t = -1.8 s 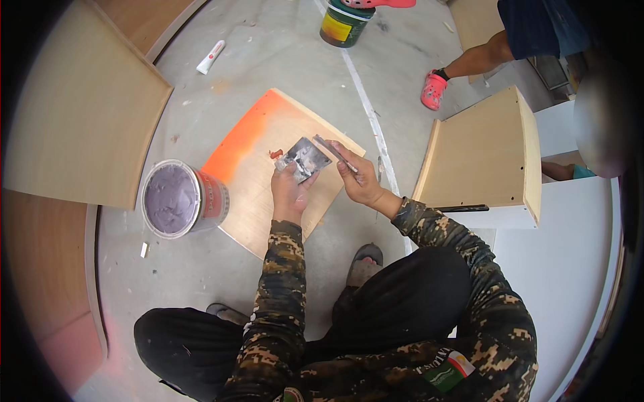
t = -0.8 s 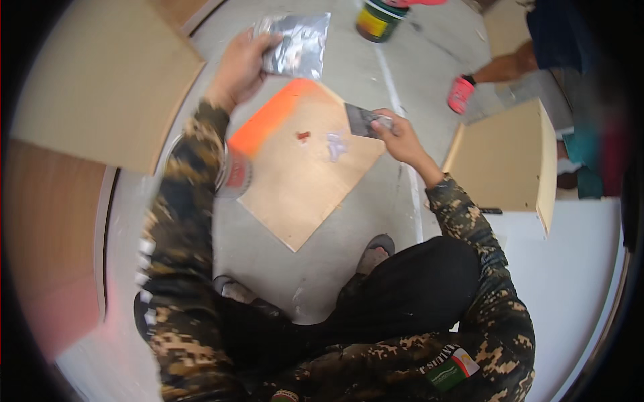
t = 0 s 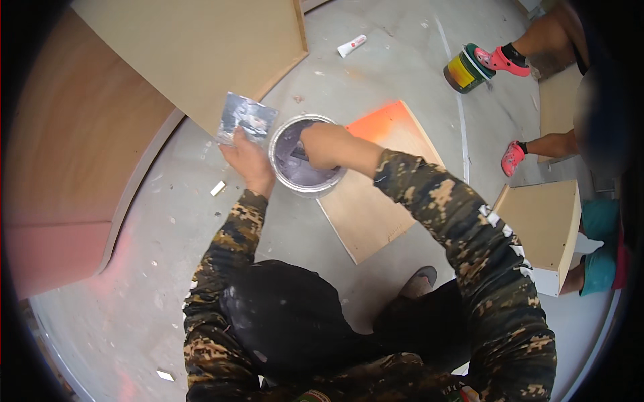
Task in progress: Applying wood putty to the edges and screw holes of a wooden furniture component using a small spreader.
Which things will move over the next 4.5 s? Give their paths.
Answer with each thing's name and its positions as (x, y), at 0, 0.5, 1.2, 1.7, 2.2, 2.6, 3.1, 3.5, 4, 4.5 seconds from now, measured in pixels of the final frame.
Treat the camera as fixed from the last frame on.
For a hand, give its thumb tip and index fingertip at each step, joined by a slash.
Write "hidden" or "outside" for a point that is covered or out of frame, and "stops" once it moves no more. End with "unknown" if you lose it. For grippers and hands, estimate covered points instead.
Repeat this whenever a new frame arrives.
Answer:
putty-smeared metal spreader: (247, 120) (253, 119) (240, 107) (326, 133) (430, 151) (423, 171) (410, 166) (424, 173) (427, 164) (416, 151)
gray metal spreader: (301, 151) (308, 145) (320, 134) (402, 109) (469, 187) (443, 179) (450, 172) (450, 170) (436, 173) (437, 176)
left hand: (240, 127)/(230, 121) (246, 129)/(236, 123) (222, 109)/(224, 101) (312, 116)/(321, 115) (423, 144)/(429, 143) (418, 168)/(420, 157) (405, 158)/(399, 145) (421, 170)/(421, 161) (424, 167)/(424, 155) (413, 154)/(406, 140)
right hand: (313, 154)/(313, 150) (297, 173)/(298, 171) (336, 144)/(328, 132) (423, 117)/(405, 102) (463, 188)/(474, 174) (442, 201)/(449, 180) (454, 192)/(449, 175) (452, 186)/(445, 173) (440, 192)/(429, 183) (449, 194)/(439, 181)

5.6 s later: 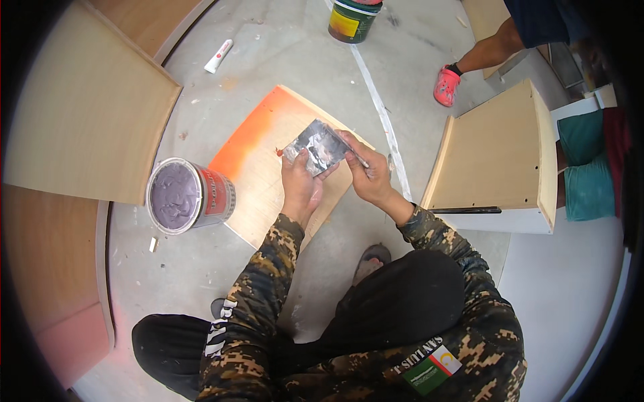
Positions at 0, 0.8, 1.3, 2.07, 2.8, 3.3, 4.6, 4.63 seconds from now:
putty-smeared metal spreader: (316, 148) (309, 142) (306, 140) (319, 123) (306, 107) (310, 103) (235, 56) (234, 55)
gray metal spreader: (352, 152) (364, 119) (345, 141) (282, 101) (260, 83) (261, 77) (168, 59) (170, 56)
left hand: (306, 148)/(305, 137) (297, 145)/(294, 133) (293, 141)/(285, 133) (298, 133)/(296, 117) (279, 128)/(286, 106) (142, 231)/(143, 222) (198, 85)/(215, 62) (198, 84)/(215, 62)
right hand: (347, 152)/(344, 131) (368, 128)/(370, 111) (347, 151)/(344, 132) (342, 106)/(311, 102) (252, 207)/(241, 190) (255, 197)/(242, 174) (201, 217)/(155, 181) (203, 217)/(156, 182)

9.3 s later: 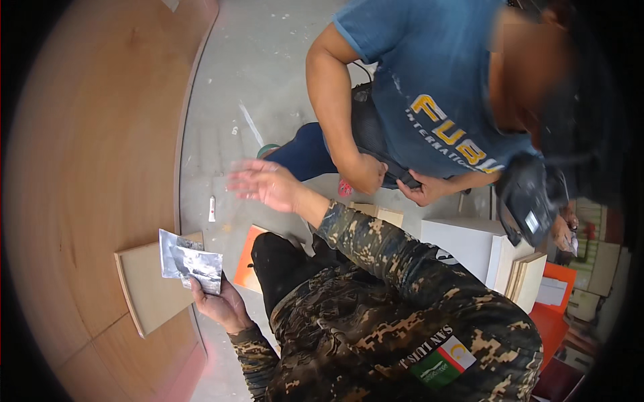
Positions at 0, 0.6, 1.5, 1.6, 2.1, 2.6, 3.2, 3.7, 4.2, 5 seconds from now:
putty-smeared metal spreader: (199, 269) (140, 188) (147, 198) (144, 197) (176, 203) (225, 181) (233, 164) (248, 156) (253, 205) (235, 205)
gray metal spreader: (173, 252) (118, 179) (147, 223) (146, 222) (187, 222) (240, 200) (251, 182) (263, 172) (266, 223) (239, 221)
left hand: (189, 279)/(190, 262) (128, 201)/(131, 190) (151, 207)/(150, 208) (150, 205)/(150, 208) (181, 200)/(183, 206) (229, 178)/(235, 186) (237, 159)/(244, 168) (254, 152)/(258, 160) (259, 205)/(262, 211) (243, 207)/(241, 210)
right hand: (247, 182)/(237, 170) (281, 153)/(282, 157) (172, 87)/(174, 87) (157, 98)/(160, 99) (137, 159)/(139, 163) (187, 174)/(191, 177) (238, 120)/(243, 121) (224, 157)/(225, 158) (228, 174)/(230, 174) (250, 181)/(254, 183)

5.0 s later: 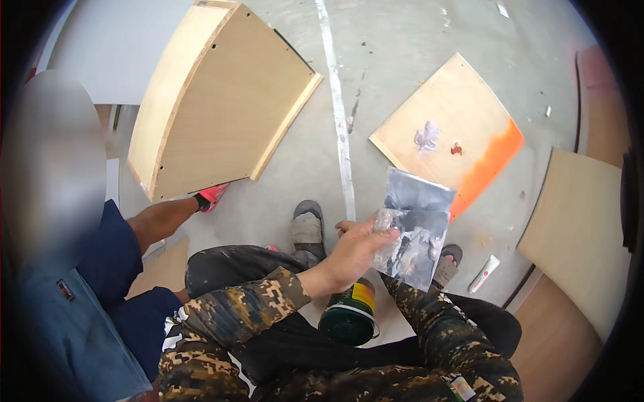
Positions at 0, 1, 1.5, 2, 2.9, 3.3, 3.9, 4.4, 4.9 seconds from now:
putty-smeared metal spreader: (411, 247) (310, 142) (305, 136) (309, 141) (258, 145) (252, 171) (251, 169) (249, 165) (235, 162)
gray metal spreader: (420, 193) (309, 115) (308, 115) (304, 118) (233, 128) (213, 154) (221, 146) (216, 143) (209, 142)
large plywood panel with raised edges: (579, 231) (579, 231) (583, 180) (582, 174) (584, 141) (526, 105) (397, 68) (329, 62) (307, 92)
left hand: (391, 232)/(404, 223) (293, 139)/(306, 130) (291, 138)/(301, 128) (292, 139)/(304, 129) (239, 152)/(249, 135) (229, 183)/(230, 159) (231, 179)/(234, 155) (228, 178)/(231, 155) (218, 176)/(222, 153)
right hand: (377, 248)/(374, 238) (498, 163)/(500, 155) (587, 267)/(589, 287) (597, 254)/(602, 258) unknown

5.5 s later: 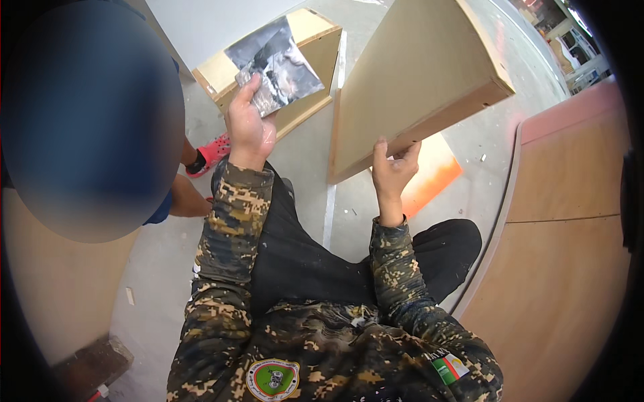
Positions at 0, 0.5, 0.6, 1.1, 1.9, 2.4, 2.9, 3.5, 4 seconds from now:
putty-smeared metal spreader: (281, 77) (283, 80) (280, 76) (269, 83) (237, 90) (231, 94) (361, 116) (427, 64) (403, 90)
gray metal spreader: (257, 45) (259, 43) (255, 42) (248, 50) (210, 64) (208, 64) (357, 53) (517, 123) (434, 167)
large plywood panel with raised edges: (413, 85) (406, 84) (400, 77) (361, 47) (336, 40) (344, 33) (376, 15) stops
left hand: (253, 76)/(262, 61) (254, 76)/(261, 60) (252, 76)/(260, 60) (243, 82)/(251, 68) (214, 96)/(219, 86) (208, 101)/(214, 89) (327, 110)/(340, 88) (411, 48)/(423, 49) (393, 76)/(398, 78)
right hand: (383, 139)/(402, 130) (364, 147)/(386, 133) (359, 148)/(384, 130) (337, 145)/(371, 117) (327, 136)/(357, 108) (337, 131)/(368, 108) (419, 115)/(391, 85) (513, 123)/(515, 124) (435, 165)/(437, 166)

